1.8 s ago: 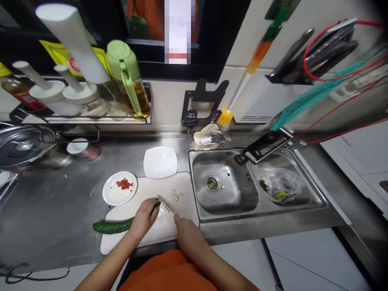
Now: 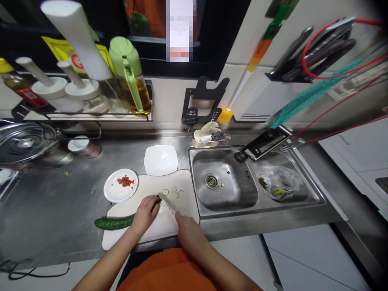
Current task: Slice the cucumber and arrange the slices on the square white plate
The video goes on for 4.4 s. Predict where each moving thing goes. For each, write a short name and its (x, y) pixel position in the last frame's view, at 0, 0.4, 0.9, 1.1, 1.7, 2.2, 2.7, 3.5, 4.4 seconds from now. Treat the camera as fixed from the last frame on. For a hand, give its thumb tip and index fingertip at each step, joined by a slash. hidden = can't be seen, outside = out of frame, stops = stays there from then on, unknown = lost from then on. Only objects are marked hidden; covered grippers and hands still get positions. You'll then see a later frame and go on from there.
kitchen knife with black handle: (171, 205) (169, 204) (164, 200) (164, 200) (169, 205) (171, 206) (170, 206) (163, 198) (169, 206)
right hand: (186, 225)/(177, 219) (184, 221)/(175, 217) (174, 213)/(169, 210) (174, 213)/(169, 209) (185, 223)/(176, 216) (186, 224)/(177, 220) (185, 224)/(177, 220) (173, 212)/(167, 207) (183, 224)/(175, 219)

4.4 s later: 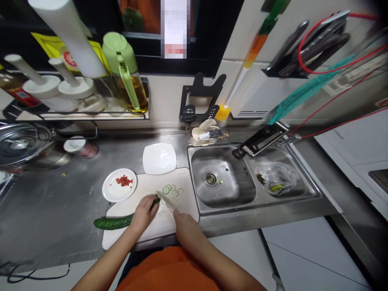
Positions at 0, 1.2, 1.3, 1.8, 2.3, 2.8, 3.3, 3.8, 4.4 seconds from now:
kitchen knife with black handle: (169, 204) (163, 198) (163, 198) (168, 203) (168, 204) (164, 200) (163, 198) (166, 203) (167, 204)
right hand: (183, 221)/(175, 216) (172, 212)/(166, 205) (173, 211)/(167, 205) (182, 220)/(174, 214) (182, 220)/(174, 216) (175, 214)/(169, 208) (174, 212)/(168, 206) (179, 219)/(173, 214) (180, 221)/(173, 216)

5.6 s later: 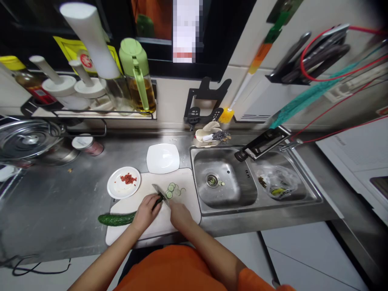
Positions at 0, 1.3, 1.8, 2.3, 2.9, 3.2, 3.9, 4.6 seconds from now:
long green cucumber: (130, 217) (130, 217) (130, 217) (128, 219) (84, 232) stops
kitchen knife with black handle: (166, 197) (170, 203) (168, 201) (166, 199) (174, 200) (174, 198) (181, 203) (189, 205)
left hand: (159, 203)/(161, 197) (159, 202)/(161, 197) (159, 202)/(161, 197) (152, 210)/(158, 199) (112, 216)/(115, 205) (133, 211)/(133, 200) (174, 193)/(174, 191) (175, 187)/(171, 185)
right hand: (176, 210)/(170, 205) (183, 217)/(175, 212) unknown

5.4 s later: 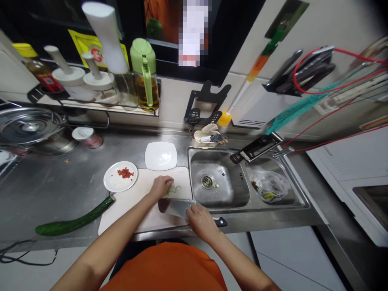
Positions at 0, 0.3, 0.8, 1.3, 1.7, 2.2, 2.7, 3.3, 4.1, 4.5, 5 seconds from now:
kitchen knife with black handle: (182, 209) (181, 216) (180, 217) (170, 210) (166, 206) (161, 206) (159, 205) (165, 210) (174, 210) (176, 213) (180, 215)
round cucumber slice: hidden (156, 191) (160, 190) (150, 195) (150, 194) (150, 193) (150, 193) (150, 193) (138, 188) stops
left hand: (170, 182)/(173, 182) (158, 189)/(158, 186) (161, 189)/(161, 189) (147, 193)/(150, 189) (148, 196)/(148, 193) (148, 197)/(147, 193) (148, 197)/(147, 193) (148, 196)/(147, 192) (134, 191)/(134, 189) (161, 192)/(162, 188) (161, 192)/(162, 193)
right hand: (193, 215)/(189, 216) (191, 223)/(188, 221) (190, 224)/(186, 221) (178, 216)/(176, 215) (177, 215)/(172, 211) (173, 217)/(167, 213) (171, 215)/(166, 213) (177, 220)/(170, 215) (186, 223)/(178, 217) (190, 226)/(182, 220) (195, 228)/(186, 223)

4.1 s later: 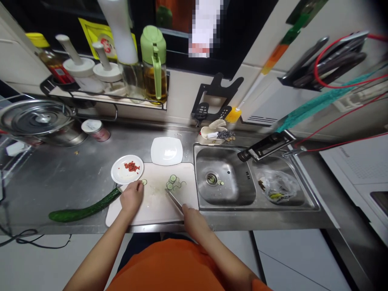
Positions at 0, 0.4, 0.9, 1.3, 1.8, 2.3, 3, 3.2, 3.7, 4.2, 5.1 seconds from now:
kitchen knife with black handle: (179, 205) (182, 208) (185, 210) (179, 207) (172, 201) (170, 199) (175, 206) (177, 207) (177, 207) (178, 207) (180, 207)
round cucumber slice: hidden (170, 186) (171, 187) (159, 188) (159, 188) (159, 188) (159, 188) (157, 186) (144, 181) stops
round cucumber slice: hidden hidden hidden (169, 185) (169, 185) (169, 185) (169, 185) (169, 185) (169, 185) (169, 185) (160, 186)
left hand: (140, 184)/(141, 182) (167, 186)/(168, 183) (167, 187)/(168, 188) (156, 189)/(157, 187) (157, 191)/(157, 186) (157, 190)/(157, 186) (156, 190)/(157, 188) (152, 188)/(153, 188) (140, 184)/(140, 183) (154, 185)/(154, 183) (157, 186)/(158, 185)
right hand: (191, 219)/(183, 212) (195, 221)/(187, 215) (200, 224)/(191, 218) (192, 220)/(185, 214) (184, 213)/(178, 209) (181, 210)/(175, 208) (187, 218)/(181, 214) (190, 221)/(183, 216) (191, 219)/(184, 215) stops

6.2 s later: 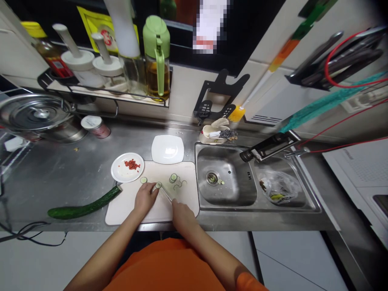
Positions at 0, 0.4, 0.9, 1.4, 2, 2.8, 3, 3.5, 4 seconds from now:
kitchen knife with black handle: (169, 198) (170, 198) (175, 204) (175, 204) (176, 206) (176, 204) (176, 205) (177, 200) (177, 197)
round cucumber slice: (159, 185) (159, 185) (156, 184) (144, 179) stops
round cucumber slice: (173, 176) (173, 176) (173, 176) (173, 176) (173, 176) (173, 177) (167, 179) (157, 186) (161, 181)
left hand: (157, 187)/(157, 183) (157, 187)/(156, 184) (152, 185)/(152, 185) (140, 182)/(139, 181) (171, 178)/(171, 175) (172, 179)/(172, 175) (165, 180)/(165, 176) (157, 187)/(159, 183) (160, 183)/(161, 180)
right hand: (180, 209)/(174, 206) (180, 211)/(175, 207) (187, 217)/(181, 213) (187, 217)/(181, 212) (188, 218)/(182, 215) (188, 219)/(182, 214) (189, 218)/(182, 213) (188, 214)/(182, 209) (187, 209)/(182, 205)

